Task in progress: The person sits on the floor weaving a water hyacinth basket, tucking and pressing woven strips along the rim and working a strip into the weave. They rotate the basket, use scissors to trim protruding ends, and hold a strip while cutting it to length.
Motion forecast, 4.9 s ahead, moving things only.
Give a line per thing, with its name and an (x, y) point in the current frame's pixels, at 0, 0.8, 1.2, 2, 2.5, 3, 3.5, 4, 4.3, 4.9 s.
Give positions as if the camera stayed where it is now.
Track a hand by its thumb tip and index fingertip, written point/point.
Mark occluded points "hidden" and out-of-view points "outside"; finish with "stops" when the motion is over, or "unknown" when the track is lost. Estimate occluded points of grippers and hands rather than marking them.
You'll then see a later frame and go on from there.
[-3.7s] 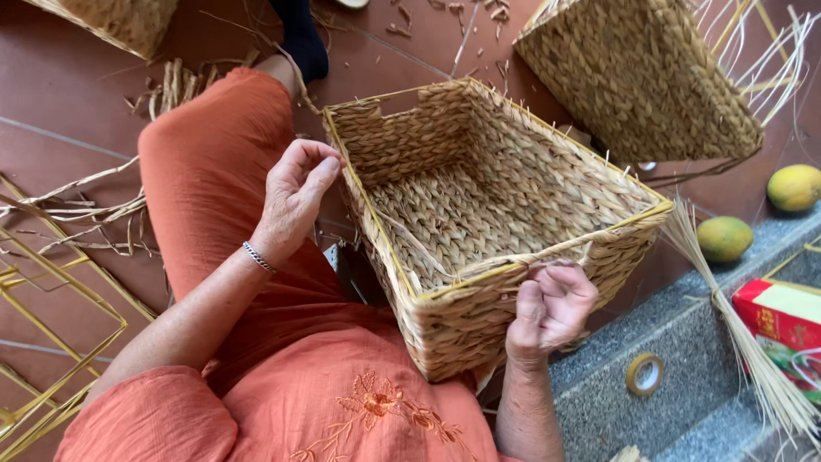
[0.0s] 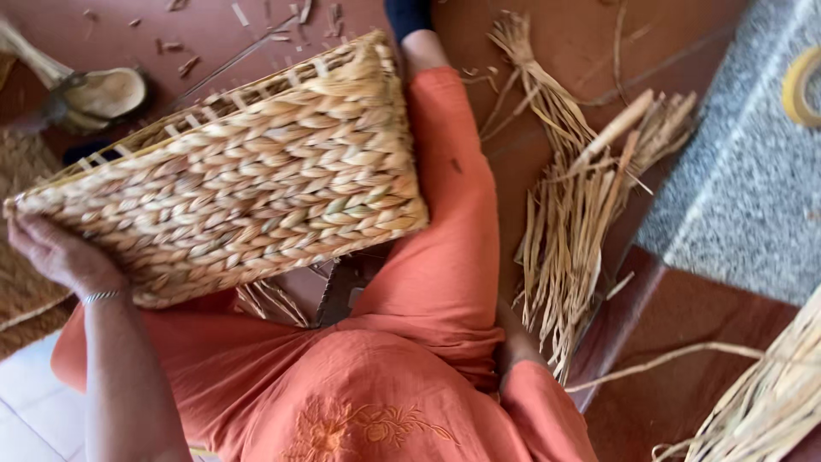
woven water hyacinth basket with yellow wire rim: (237, 173) (202, 205) (217, 204) (217, 204) (217, 204) (242, 188) (233, 188) (228, 191) (212, 194) (164, 223)
orange-handled scissors: hidden (495, 181) (393, 141) (366, 148) (398, 155) (343, 265) (294, 274) (290, 275) (278, 269) (320, 209)
left hand: outside (270, 155)/(255, 131) (267, 127)/(275, 129) (261, 113)/(255, 114) (211, 294)/(211, 291) (273, 307)/(264, 288) (268, 300)/(254, 278) (271, 298)/(257, 277) (248, 294)/(242, 281) (9, 236)/outside
right hand: (449, 214)/(461, 198) (468, 201)/(501, 147) (408, 164)/(377, 119) (376, 162)/(336, 117) (399, 192)/(383, 126) (366, 278)/(327, 248) (308, 287)/(275, 258) (308, 290)/(278, 262) (295, 287)/(260, 251) (329, 232)/(308, 190)

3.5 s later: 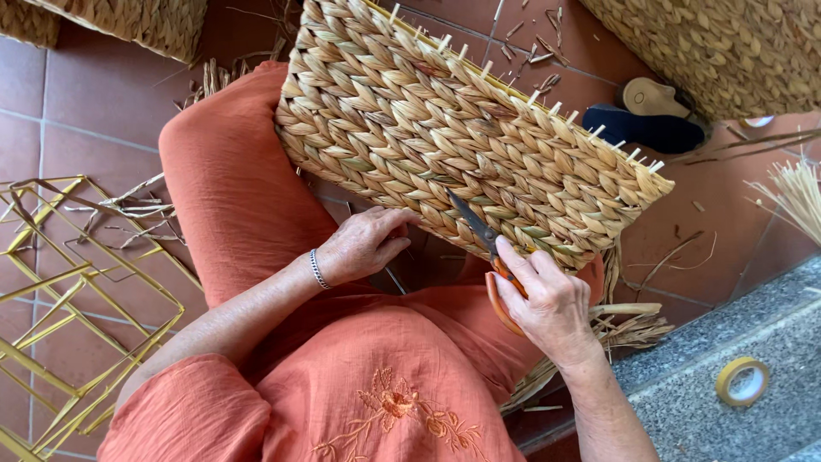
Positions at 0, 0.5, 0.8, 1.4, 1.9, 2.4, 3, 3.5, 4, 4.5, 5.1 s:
woven water hyacinth basket with yellow wire rim: (455, 141) (451, 140) (450, 135) (442, 136) (452, 143) (503, 148) (567, 156) (554, 147) (531, 147) (518, 156) (513, 144)
orange-handled scissors: (496, 261) (479, 254) (519, 257) (564, 239) (600, 319) hidden hidden hidden hidden hidden hidden
left hand: (405, 245)/(415, 220) (406, 244)/(414, 221) (403, 229)/(406, 215) (305, 8)/outside outside (529, 105)/(556, 95) (610, 169)/(640, 161) (583, 181)/(626, 163) (565, 168)/(611, 161) (533, 144)/(588, 112) (525, 142)/(566, 123)
right hand: (491, 276)/(500, 239) (479, 275)/(486, 240) (510, 277)/(527, 236) (545, 255)/(574, 223) (591, 309)/(620, 302) (515, 292)/(528, 284) (659, 225)/(683, 208) (635, 197)/(646, 179) (632, 196)/(637, 173) (620, 191)/(638, 173) (587, 184)/(596, 151)

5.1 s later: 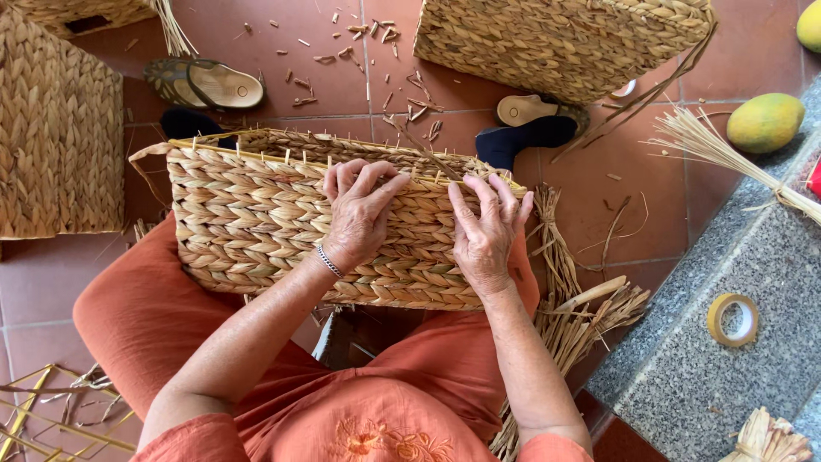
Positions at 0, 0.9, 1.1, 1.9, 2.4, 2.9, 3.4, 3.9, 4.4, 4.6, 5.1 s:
woven water hyacinth basket with yellow wire rim: (340, 222) (335, 238) (332, 244) (324, 228) (321, 218) (330, 222) (314, 222) (301, 218) (297, 217) (299, 221) (301, 224)
left hand: (388, 202)/(408, 176) (411, 205)/(414, 175) (409, 212)/(418, 181) (321, 212)/(325, 188) (367, 197)/(382, 170) (371, 210)/(382, 170) (309, 208)/(322, 175) (309, 181)/(323, 153) (295, 202)/(305, 160) (287, 208)/(304, 164) (288, 196)/(302, 166)
right hand: (462, 213)/(448, 187) (453, 212)/(447, 187) (452, 218)/(441, 192) (425, 210)/(419, 190) (414, 199)/(407, 180) (413, 201)/(405, 189) (398, 202)/(390, 186) (341, 188)/(329, 167) (344, 192)/(321, 171) stops

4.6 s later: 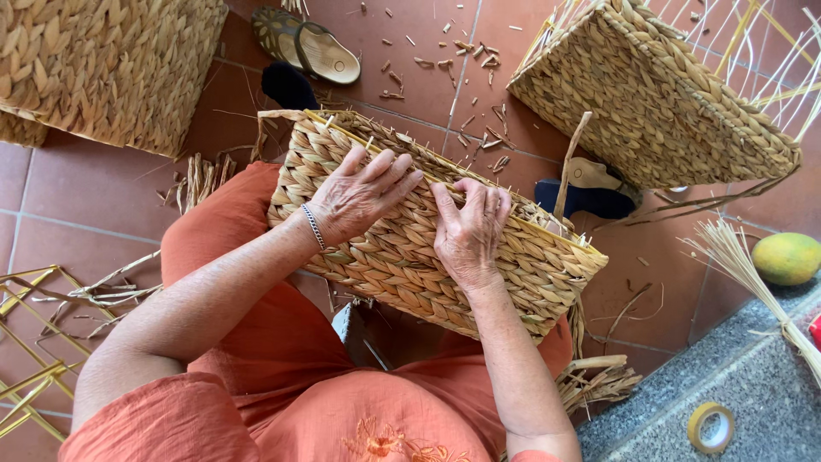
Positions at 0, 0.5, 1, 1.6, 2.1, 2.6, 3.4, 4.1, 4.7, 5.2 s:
woven water hyacinth basket with yellow wire rim: (427, 231) (428, 231) (419, 229) (414, 230) (420, 236) (418, 234) (432, 243) (416, 233) (446, 259) (573, 255)
left hand: (382, 203)/(419, 170) (389, 192)/(416, 171) (324, 156)/(328, 107) (310, 156)/(338, 127) (330, 152)/(342, 109) (349, 115)/(347, 85) (400, 143)/(382, 144) (539, 212)/(538, 189) (598, 256)/(579, 249) (504, 235)/(499, 256)
right hand: (444, 206)/(435, 182) (442, 210)/(435, 185) (418, 200)/(413, 174) (397, 187)/(382, 156) (397, 180)/(386, 150) (511, 257)/(522, 243) (560, 305)/(563, 287) (547, 308)/(559, 290) (529, 336)/(575, 322) (506, 364)/(558, 380)

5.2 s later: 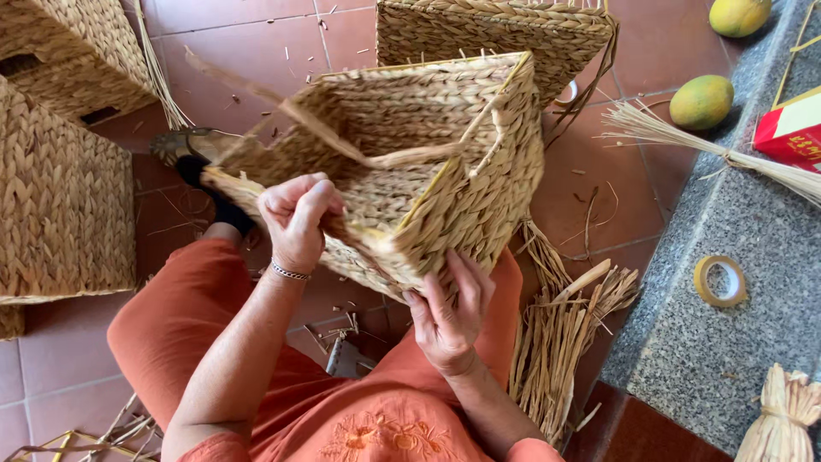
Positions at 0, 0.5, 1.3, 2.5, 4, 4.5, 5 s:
woven water hyacinth basket with yellow wire rim: (391, 173) (419, 216) (438, 225) (428, 214) (423, 214) (425, 215) (431, 216)
long flat water hyacinth strip: (327, 135) (381, 241) (371, 218) (429, 254) (470, 295) (467, 335) (474, 340)
left hand: (331, 186)/(340, 205) (384, 244)/(392, 244) (333, 186)/(306, 154) (444, 269)/(443, 253) (450, 273)/(453, 259) (456, 286)/(467, 234) (447, 288)/(463, 245)
right hand: (407, 292)/(427, 274) (426, 346)/(430, 341) (461, 330)/(470, 322) (461, 282)/(480, 279) (512, 349)/(518, 355) (486, 394)/(488, 385) (462, 327)/(464, 341)

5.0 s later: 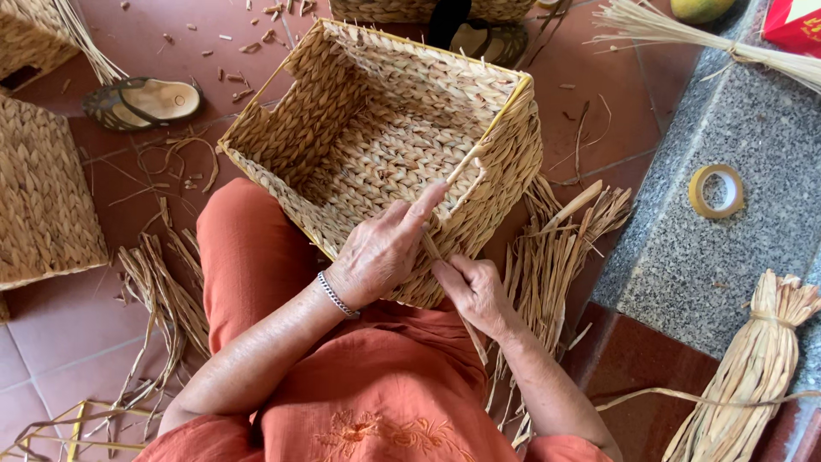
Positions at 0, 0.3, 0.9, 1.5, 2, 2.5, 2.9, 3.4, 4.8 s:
long flat water hyacinth strip: (452, 282) (448, 288) (460, 285) (329, 146) (350, 152) (374, 174) (382, 183) (384, 186) (395, 192)
left hand: (416, 232)/(427, 183) (423, 235)/(426, 208) (421, 232)/(426, 207) (370, 171)/(349, 134) (337, 160)/(331, 130) (372, 180)/(385, 188) (407, 216)/(408, 209) (409, 216)/(416, 197) (421, 224)/(429, 216)
right hand: (440, 271)/(444, 284) (451, 302)/(459, 318) (482, 307)/(487, 337) (430, 232)/(437, 217) (437, 233)/(423, 221) (440, 239)/(426, 227) (444, 245)/(427, 229) (424, 244)/(431, 227) (420, 239)/(431, 229)

